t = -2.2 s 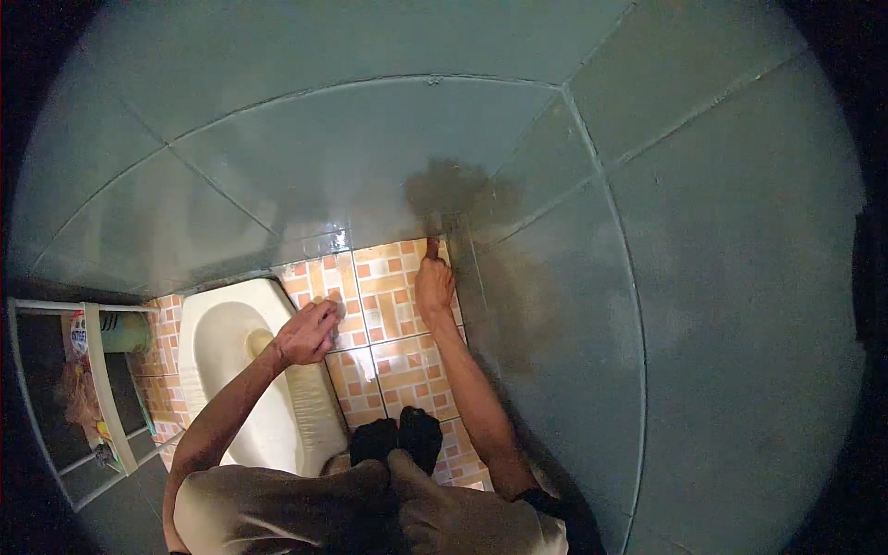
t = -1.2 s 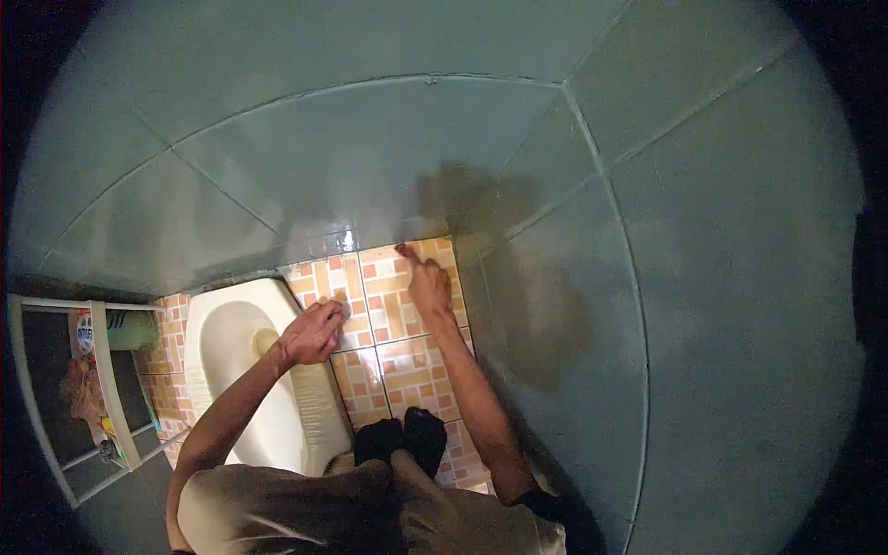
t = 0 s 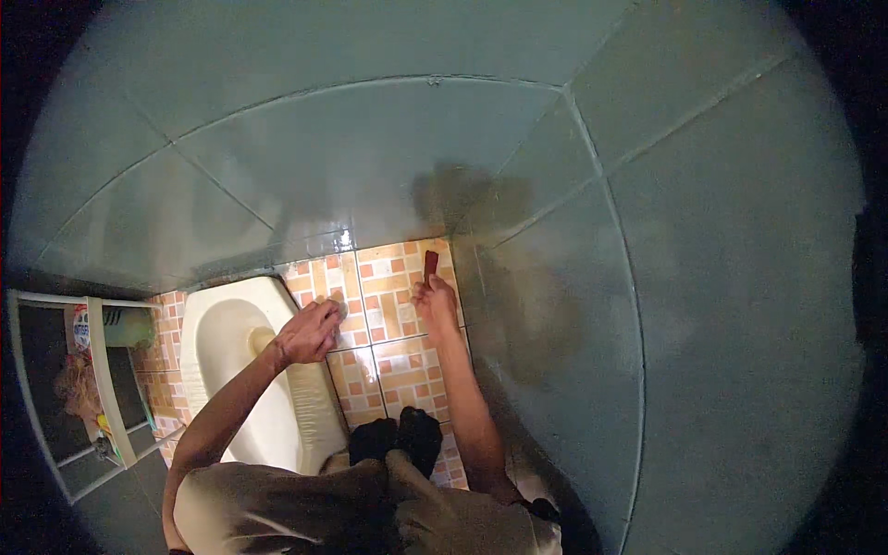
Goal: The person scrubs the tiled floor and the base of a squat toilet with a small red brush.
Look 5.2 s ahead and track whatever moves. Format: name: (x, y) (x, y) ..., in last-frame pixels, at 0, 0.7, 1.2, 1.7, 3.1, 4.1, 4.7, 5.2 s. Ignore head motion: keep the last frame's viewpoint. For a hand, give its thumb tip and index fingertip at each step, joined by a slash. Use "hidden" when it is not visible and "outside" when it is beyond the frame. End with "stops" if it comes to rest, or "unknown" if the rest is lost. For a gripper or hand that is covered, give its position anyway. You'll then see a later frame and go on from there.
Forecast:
small red brush: (430, 266) (445, 249) (437, 245) (442, 248) (440, 251) (428, 255) (422, 251) (436, 248)
right hand: (433, 272)/(428, 273) (442, 244)/(429, 254) (437, 239)/(424, 254) (442, 244)/(431, 251) (442, 247)/(432, 256) (431, 244)/(427, 264) (428, 244)/(421, 264) (440, 241)/(431, 259)

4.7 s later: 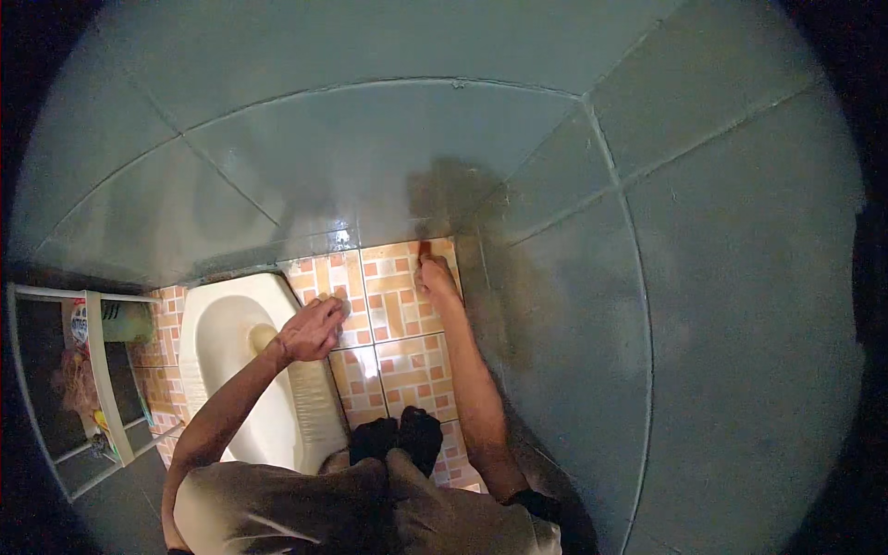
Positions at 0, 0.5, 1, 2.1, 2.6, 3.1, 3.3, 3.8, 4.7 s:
small red brush: (425, 251) (438, 248) (444, 249) (432, 251) (403, 257) (417, 255) (396, 260) (424, 250) (435, 255)
right hand: (430, 244)/(423, 264) (442, 242)/(433, 259) (443, 248)/(436, 261) (438, 240)/(426, 268) (408, 248)/(399, 274) (421, 243)/(411, 276) (396, 253)/(391, 279) (424, 242)/(414, 267) (433, 268)/(433, 275)

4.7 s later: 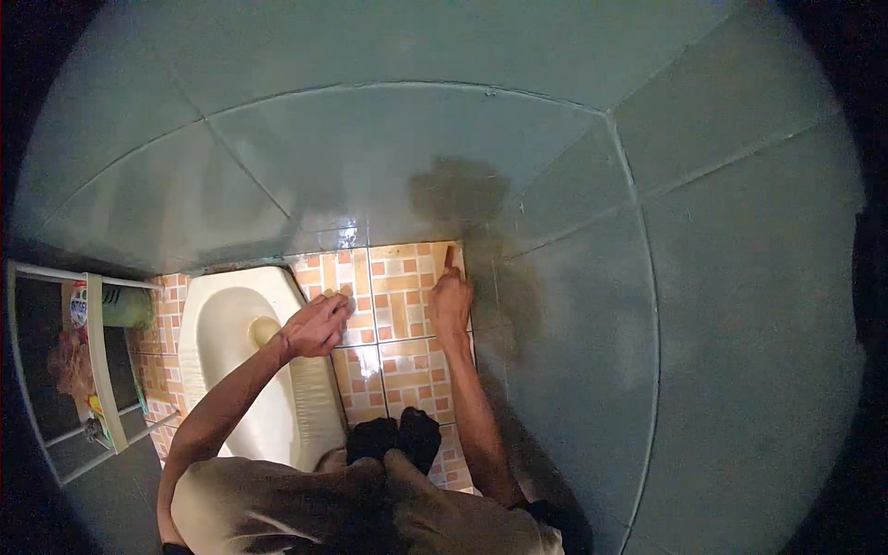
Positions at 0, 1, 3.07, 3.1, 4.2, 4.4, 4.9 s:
right hand: (447, 271)/(446, 277) (454, 261)/(459, 242) (452, 259)/(458, 249) (453, 260)/(459, 251) (442, 265)/(444, 264) (451, 260)/(455, 256) (438, 264)/(441, 260)

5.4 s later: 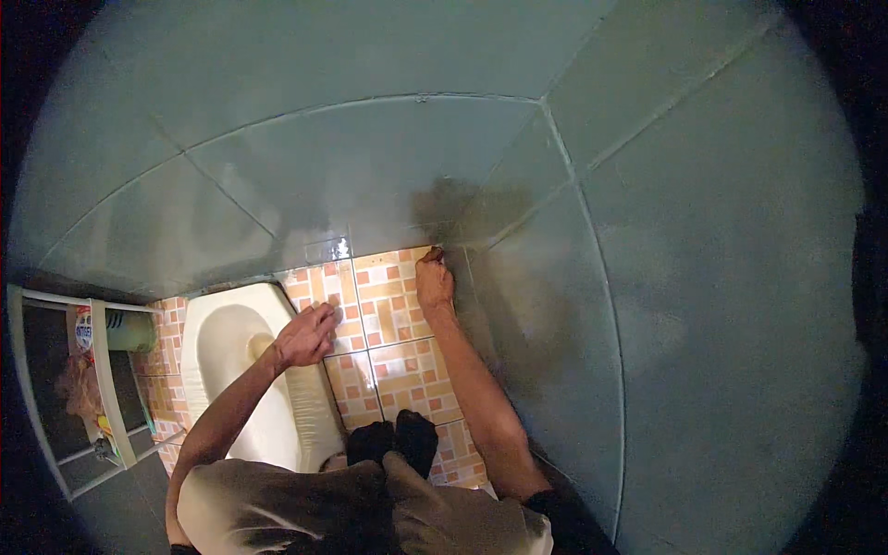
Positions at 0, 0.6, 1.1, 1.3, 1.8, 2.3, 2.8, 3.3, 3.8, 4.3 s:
small red brush: (433, 255) (424, 270) (428, 275) (427, 273) (412, 284) (419, 277) (423, 276) (423, 276) (427, 267) (432, 253)
right hand: (430, 260)/(441, 251) (426, 277)/(429, 272) (428, 279)/(429, 277) (426, 278)/(431, 274) (409, 284)/(408, 282) (422, 283)/(431, 266) (425, 289)/(428, 269) (427, 291)/(426, 271) (427, 282)/(429, 272) (432, 263)/(431, 250)

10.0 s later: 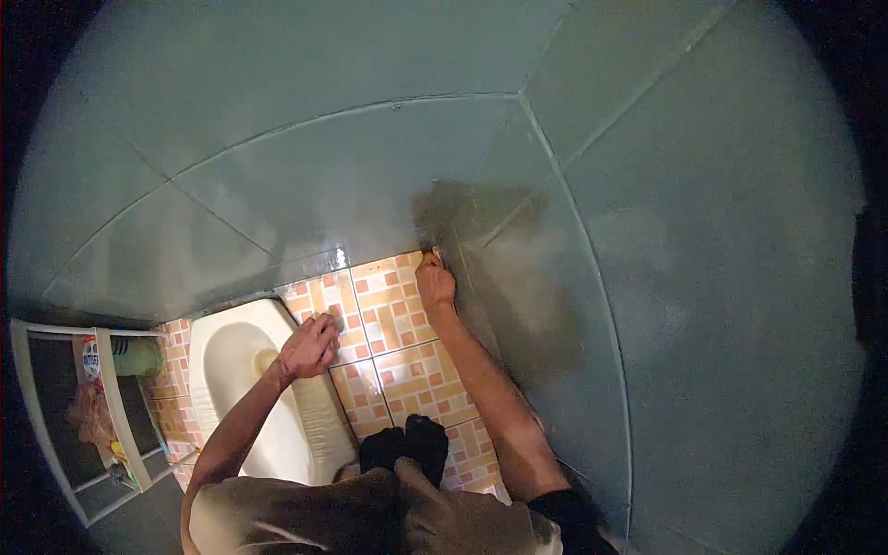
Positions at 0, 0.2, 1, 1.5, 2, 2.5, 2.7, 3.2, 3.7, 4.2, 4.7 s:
small red brush: (427, 255) (422, 253) (438, 253) (428, 253) (422, 255) (422, 258) (435, 256) (423, 293) (421, 279) (426, 276) (431, 278)
right hand: (427, 264)/(434, 263) (424, 263)/(433, 264) (428, 262)/(438, 263) (426, 263)/(434, 262) (411, 264)/(422, 252) (414, 249)/(408, 253) (423, 248)/(417, 257) (407, 318)/(427, 303) (423, 304)/(426, 276) (406, 298)/(432, 271) (419, 297)/(433, 271)

